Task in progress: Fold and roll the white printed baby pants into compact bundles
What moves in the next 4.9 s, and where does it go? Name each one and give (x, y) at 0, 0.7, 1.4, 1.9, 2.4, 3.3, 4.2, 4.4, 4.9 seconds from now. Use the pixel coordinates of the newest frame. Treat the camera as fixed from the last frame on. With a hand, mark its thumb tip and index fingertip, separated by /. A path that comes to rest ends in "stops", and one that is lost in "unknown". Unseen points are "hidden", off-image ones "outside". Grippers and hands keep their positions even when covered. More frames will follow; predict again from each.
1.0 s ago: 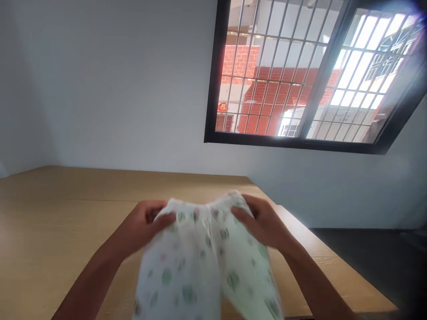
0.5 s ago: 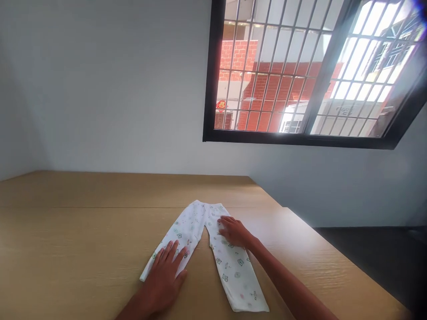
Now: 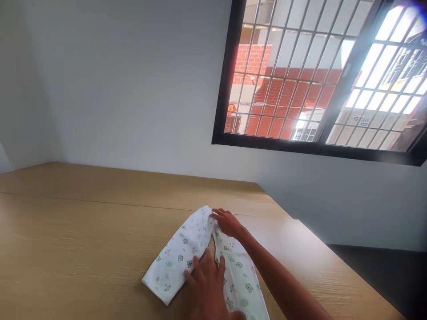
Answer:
white printed baby pants: (204, 249) (199, 277) (201, 264) (194, 270) (200, 285) (213, 296) (207, 273) (205, 276) (211, 281)
left hand: (242, 312)/(219, 254) (155, 275)/(159, 281) (183, 265)/(186, 259) (184, 299)/(191, 274) (188, 260)/(188, 267) unknown
right hand: (222, 220)/(211, 216) (244, 280)/(238, 278) (234, 253)/(227, 246) (212, 309)/(206, 286) (218, 271)/(211, 262) (230, 300)/(225, 289) (220, 276)/(218, 266) (224, 251)/(224, 255) (228, 299)/(213, 267)

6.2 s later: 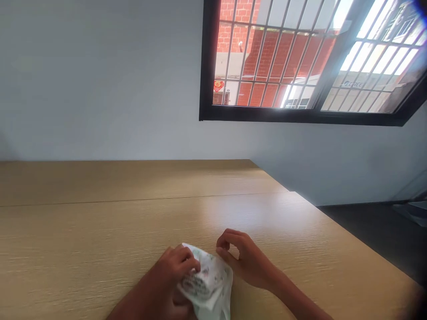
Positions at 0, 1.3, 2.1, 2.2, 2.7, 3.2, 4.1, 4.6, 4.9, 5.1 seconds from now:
white printed baby pants: (208, 283) (209, 295) (202, 263) (202, 261) (202, 261) (205, 266) (186, 266) (201, 264) (200, 254) (202, 256)
left hand: (183, 305)/(199, 281) outside/(210, 288) (187, 255)/(183, 257) (185, 250)/(181, 254) (189, 291)/(200, 247) (194, 255)/(194, 251) (171, 249)/(184, 248) (193, 293)/(210, 248) (188, 274)/(184, 238) (191, 265)/(181, 234)
right hand: (221, 249)/(221, 255) outside/(206, 262) (231, 236)/(223, 221) (234, 232)/(227, 223) (225, 265)/(207, 247) (218, 239)/(218, 241) (212, 287)/(214, 291) (206, 276)/(199, 240) (212, 247)/(212, 226) (215, 244)/(214, 225)

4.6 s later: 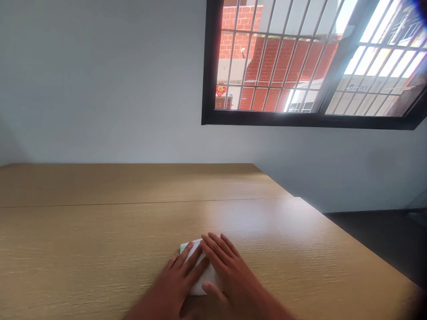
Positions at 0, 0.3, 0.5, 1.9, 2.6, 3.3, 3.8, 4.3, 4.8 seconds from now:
white printed baby pants: (200, 270) (199, 260) (201, 262) (199, 280) (193, 271) (195, 282) outside outside (195, 273)
left hand: (191, 301)/(209, 253) (187, 281)/(184, 242) (189, 271)/(180, 238) (171, 271)/(191, 256) (182, 268)/(191, 246) (186, 285)/(189, 276) outside/(166, 314) (145, 280)/(137, 262) (173, 268)/(174, 245)
right hand: (204, 283)/(199, 245) (211, 253)/(212, 231) (215, 250)/(214, 230) outside/(203, 279) (205, 282)/(202, 242) (219, 281)/(213, 275) outside (298, 273)/(294, 256) (214, 250)/(202, 243)

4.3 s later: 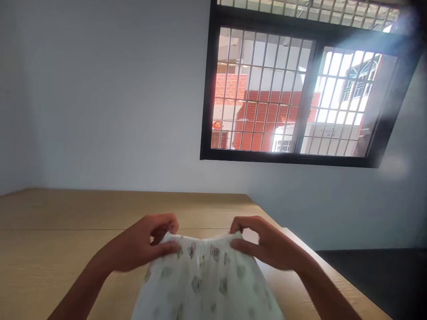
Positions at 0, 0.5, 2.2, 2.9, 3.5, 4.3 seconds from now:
white printed baby pants: (206, 280) (190, 281) (188, 289) (183, 266) (184, 268) (178, 270)
left hand: (171, 251)/(165, 246) (174, 276)/(174, 261) unknown
right hand: (233, 245)/(235, 241) (204, 263)/(196, 257) (235, 258)/(237, 265) (229, 259)/(229, 264) (223, 253)/(225, 251) (180, 266)/(182, 249)

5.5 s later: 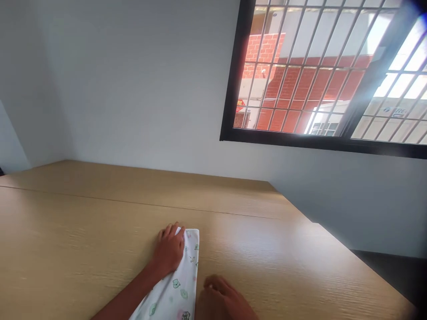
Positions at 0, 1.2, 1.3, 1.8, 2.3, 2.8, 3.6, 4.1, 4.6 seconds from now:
white printed baby pants: (177, 284) (204, 258) (205, 260) (206, 253) (206, 252) (201, 254) (205, 251) (206, 252) (206, 267)
left hand: (180, 238)/(184, 229) (190, 282)/(202, 270) (192, 287)/(204, 273) (191, 252)/(193, 241) (187, 261)/(191, 243) (187, 250)/(197, 240) (189, 284)/(203, 250) (186, 271)/(196, 273) (196, 244)/(192, 254)

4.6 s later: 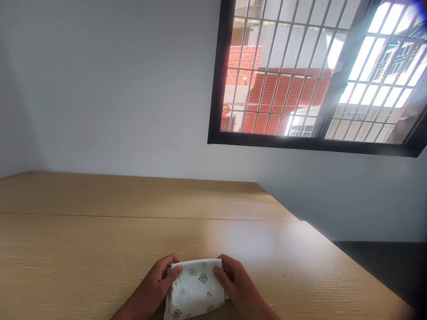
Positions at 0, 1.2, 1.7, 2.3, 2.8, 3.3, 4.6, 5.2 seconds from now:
white printed baby pants: (196, 288) (197, 292) (197, 296) (199, 295) (199, 305) (198, 309) (193, 297) (192, 291)
left hand: (184, 262)/(180, 273) (180, 289)/(185, 274) (180, 295)/(188, 262) (187, 291)/(196, 276) (187, 299)/(199, 286) (185, 316)/outside (185, 299)/(186, 263) (179, 280)/(189, 258)
right hand: (213, 266)/(221, 278) (220, 278)/(215, 266) (214, 288)/(209, 265) (212, 296)/(208, 262) (215, 302)/(207, 297) (210, 310)/(210, 317) outside/(200, 313) (205, 304)/(202, 285)

